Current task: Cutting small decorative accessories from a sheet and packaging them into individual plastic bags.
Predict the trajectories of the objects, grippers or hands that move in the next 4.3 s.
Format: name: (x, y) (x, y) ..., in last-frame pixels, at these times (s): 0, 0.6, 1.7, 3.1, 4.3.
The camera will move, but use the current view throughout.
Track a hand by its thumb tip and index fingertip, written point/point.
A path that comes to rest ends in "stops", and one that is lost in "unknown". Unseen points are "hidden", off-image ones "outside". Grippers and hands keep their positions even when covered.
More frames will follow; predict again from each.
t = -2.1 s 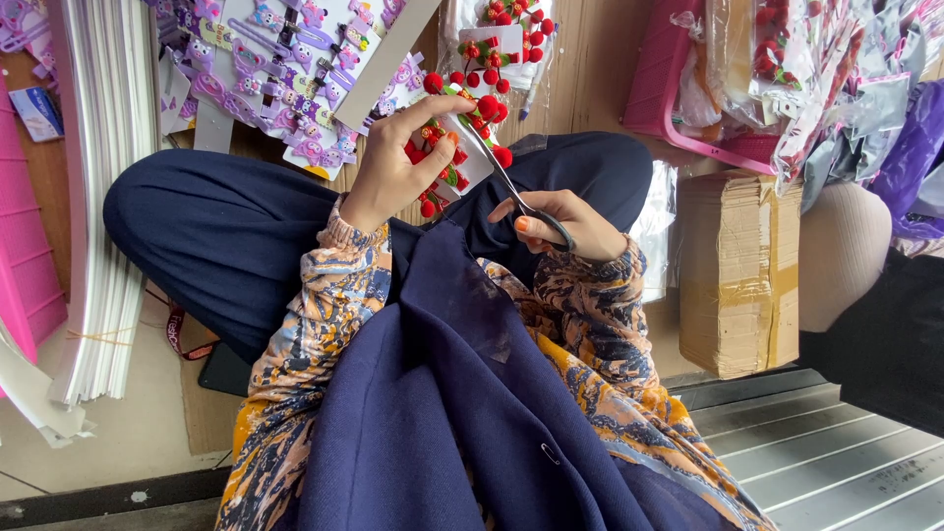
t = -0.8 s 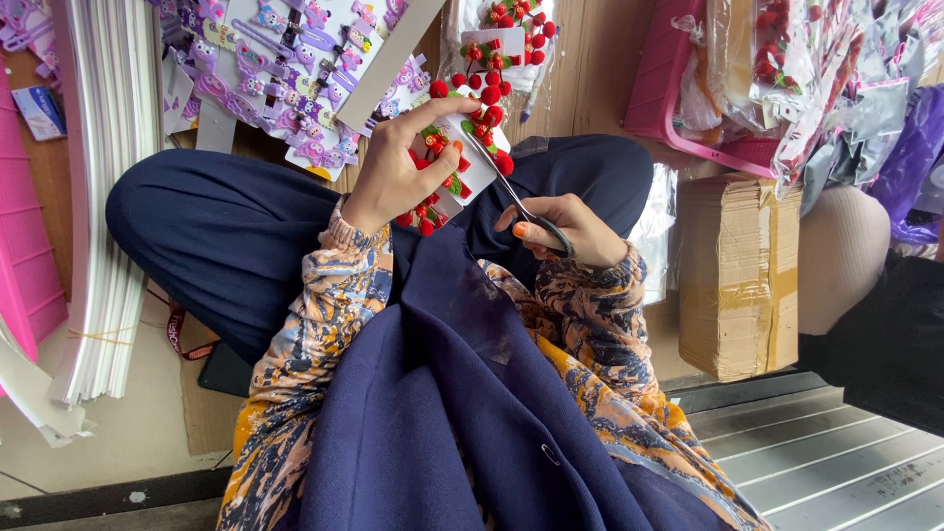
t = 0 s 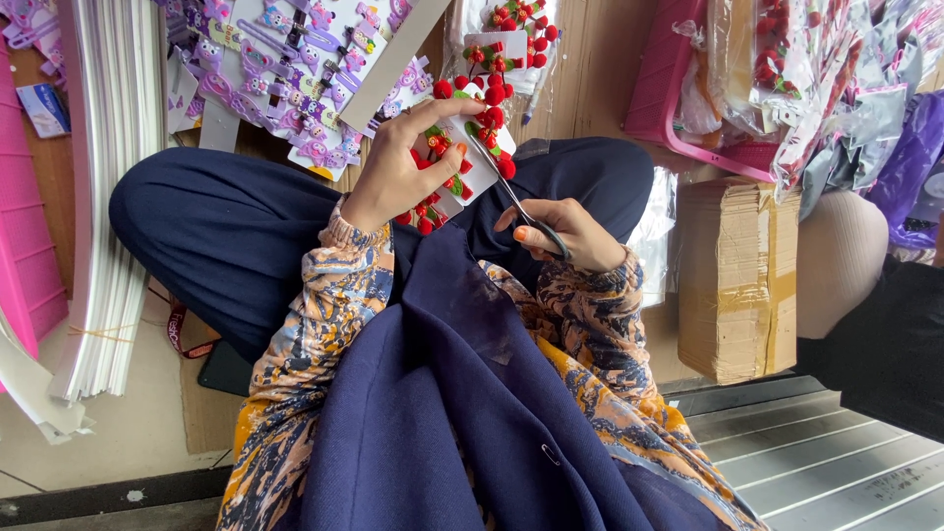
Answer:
black-handled scissors: (515, 202) (516, 205) (569, 186) (518, 238) (531, 229)
white card with red cherry clips: (448, 171) (451, 173) (489, 189) (444, 225) (458, 212)
left hand: (461, 147)/(482, 107) (467, 159)/(488, 116) (481, 181)/(463, 179) (471, 175)/(476, 165) (476, 213)/(497, 141)
right hand: (516, 233)/(499, 233) (516, 239)/(509, 239) (571, 178)/(565, 162) (529, 260)/(508, 266) (544, 262)/(520, 254)

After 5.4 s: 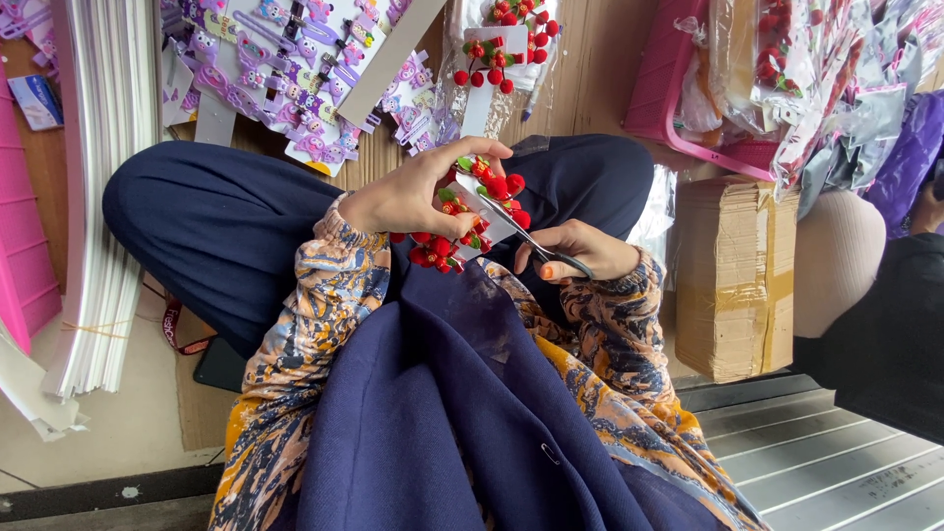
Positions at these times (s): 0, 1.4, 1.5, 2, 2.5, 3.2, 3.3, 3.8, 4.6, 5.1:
black-handled scissors: (528, 237) (523, 235) (522, 233) (595, 173) (557, 147) (604, 119) (587, 122) (592, 152) (547, 131) (579, 124)
white card with red cherry clips: (459, 223) (455, 226) (453, 230) (450, 214) (457, 223) (433, 132) (440, 123) (499, 127) (474, 144) (475, 128)
small white card with cherry clip: hidden hidden hidden (489, 151) (494, 171) (491, 60) stops
left hand: (476, 230)/(509, 157) (473, 228)/(503, 154) (474, 235)/(506, 159) (469, 202)/(485, 131) (477, 207)/(514, 134) (425, 113)/(425, 103) (424, 104)/(424, 93) (459, 120)/(480, 107) (443, 106)/(468, 130) (479, 141)/(457, 92)
right hand: (533, 271)/(521, 272) (520, 266)/(525, 268) (520, 267)/(526, 269) (579, 196)/(555, 197) (518, 171)/(535, 158) (568, 106)/(580, 115) (546, 120)/(560, 125) (534, 147)/(562, 143) (504, 138)/(518, 139) (525, 129)/(546, 131)

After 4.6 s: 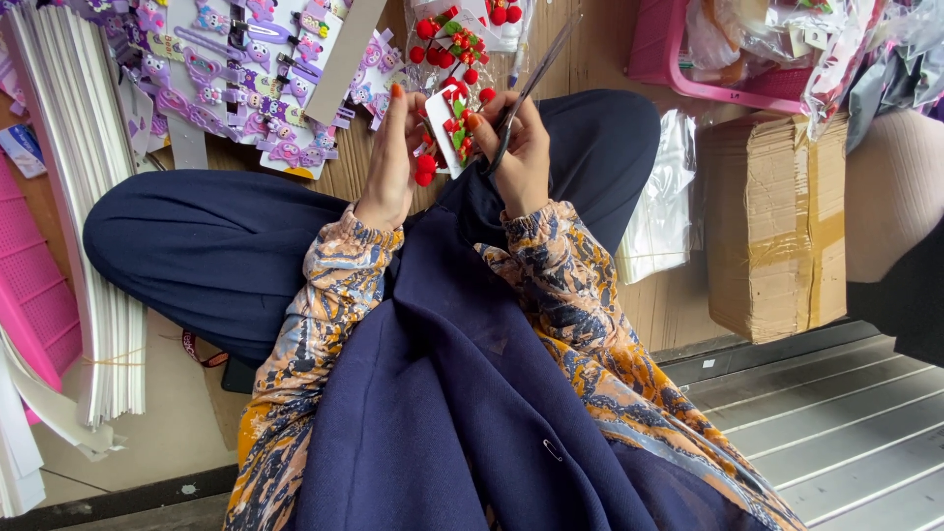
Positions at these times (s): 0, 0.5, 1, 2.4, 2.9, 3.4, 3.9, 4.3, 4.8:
black-handled scissors: (518, 103) (550, 91) (490, 137) (542, 76) (543, 76) (530, 81) (550, 75) (548, 89) (535, 83)
white card with red cherry clips: (440, 130) (438, 111) (413, 108) (437, 122) (443, 125) (451, 134) (441, 122) (437, 126) (459, 138)
left hand: (396, 94)/(433, 114) (448, 124)/(416, 73) (431, 117)/(392, 81) (459, 141)/(452, 97) (460, 141)/(454, 91) (465, 152)/(460, 97) (463, 138)/(452, 91) (462, 133)/(438, 99) (475, 154)/(463, 109)
right hand: (470, 118)/(487, 116) (490, 105)/(515, 104) (451, 126)/(475, 126) (478, 110)/(510, 100) (484, 108)/(509, 91) (490, 114)/(492, 87) (474, 117)/(512, 96) (468, 118)/(506, 107) (489, 125)/(492, 96)

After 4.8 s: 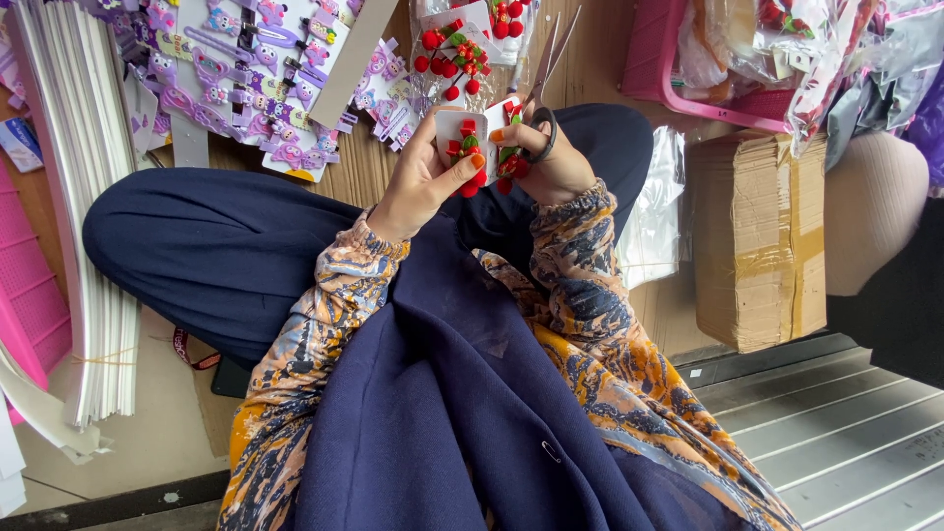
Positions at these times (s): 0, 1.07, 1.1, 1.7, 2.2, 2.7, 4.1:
white card with red cherry clips: (463, 145) (464, 145) (466, 146) (453, 144) (446, 131) (445, 130) (442, 125)
left hand: (480, 160)/(470, 116) (478, 155)/(477, 118) (478, 155)/(480, 122) (468, 148)/(467, 121) (466, 140)/(455, 110) (460, 136)/(459, 97) (460, 138)/(456, 98)
right hand: (492, 133)/(495, 106) (499, 132)/(516, 109) (500, 132)/(512, 109) (483, 132)/(514, 118) (477, 148)/(510, 103) (477, 140)/(503, 100) (473, 141)/(498, 96)

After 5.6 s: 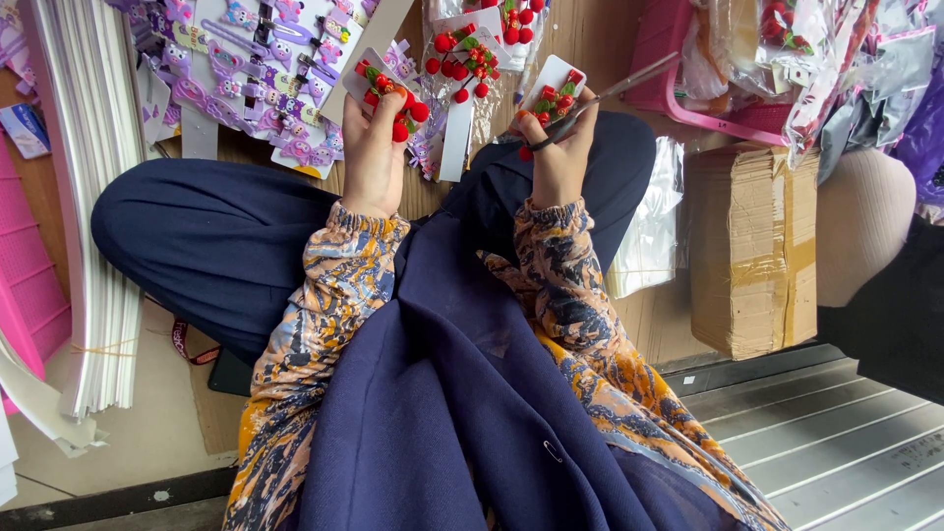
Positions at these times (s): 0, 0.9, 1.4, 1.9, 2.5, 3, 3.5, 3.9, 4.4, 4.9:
black-handled scissors: (593, 100) (604, 44) (570, 49) stops
white card with red cherry clips: (378, 89) (405, 69) (429, 93) (452, 130) (443, 115) (448, 107) (453, 104) (448, 124) (411, 132) (423, 147)
small white card with cherry clip: (465, 43) (465, 43) (465, 43) (465, 43) (465, 43) (465, 43) (465, 43) (465, 43) (465, 43) (430, 80)
small white card with cherry clip: (552, 94) (508, 21) stops
small white card with cherry clip: hidden (465, 32) (465, 32) (465, 32) (465, 32) (465, 32) (465, 32) (465, 32) (465, 32) (422, 35)
left hand: (399, 96)/(382, 72) (401, 94)/(390, 74) (406, 96)/(397, 82) (454, 127)/(455, 117) (426, 111)/(435, 102) (425, 111)/(435, 103) (434, 116)/(441, 109) (426, 112)/(434, 111) (379, 80)/(368, 77) (399, 92)/(379, 73)
right hand: (525, 115)/(564, 86) (589, 60)/(615, 45) (552, 48)/(546, 45) (470, 109)/(462, 97) (440, 110)/(438, 101) (467, 90)/(470, 88) (481, 80)/(474, 86) (468, 112)/(466, 91) (520, 85)/(539, 75) (428, 97)/(444, 47)

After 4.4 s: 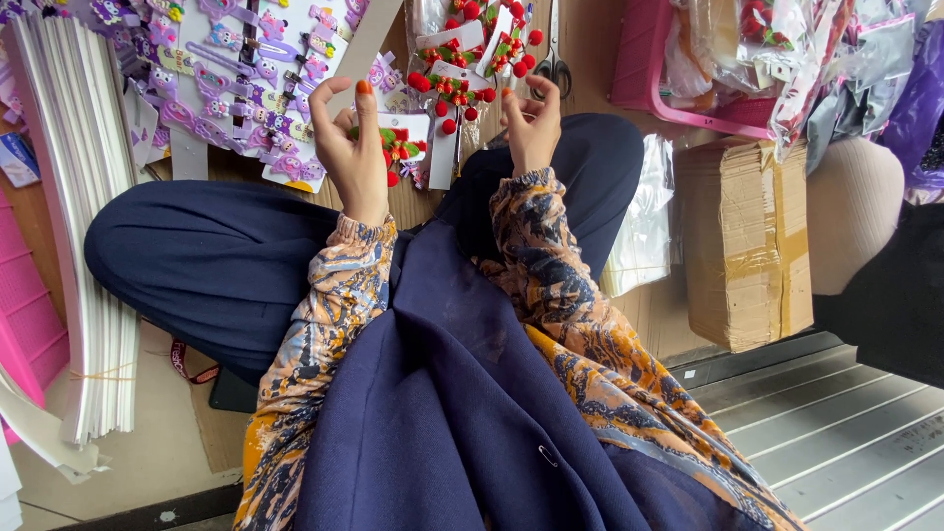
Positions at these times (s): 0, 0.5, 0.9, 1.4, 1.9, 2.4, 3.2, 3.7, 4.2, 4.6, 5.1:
white card with red cherry clips: (400, 142) (412, 155) (411, 154) (408, 154) (405, 152) (397, 148) (399, 147) (394, 139) (401, 143) (405, 147) (430, 152)
small white card with cherry clip: (451, 75) (415, 90) (407, 90) stops
small white card with cherry clip: (450, 38) (407, 45) (400, 38) stops
clear plastic bag: hidden (491, 49) (491, 49) (504, 46) (497, 39) (494, 54) (493, 52) (540, 62) (489, 67) (507, 67) (489, 81)
left hand: (365, 92)/(355, 89) (386, 102)/(365, 84) (385, 103)/(366, 86) (380, 106)/(365, 88) (378, 101)/(369, 87) (365, 98)/(356, 86) (367, 97)/(360, 84) (359, 83)/(352, 81) (369, 89)/(362, 87) (377, 93)/(370, 90) (411, 92)/(409, 88)
right hand: (507, 90)/(525, 78) (415, 106)/(429, 55) (489, 125)/(503, 79) (501, 87)/(487, 20) (496, 21)/(483, 33) (487, 90)/(491, 59) (483, 92)/(480, 54) (577, 76)/(567, 66) (510, 78)/(514, 83) (577, 64)/(577, 53) (466, 147)/(467, 161)

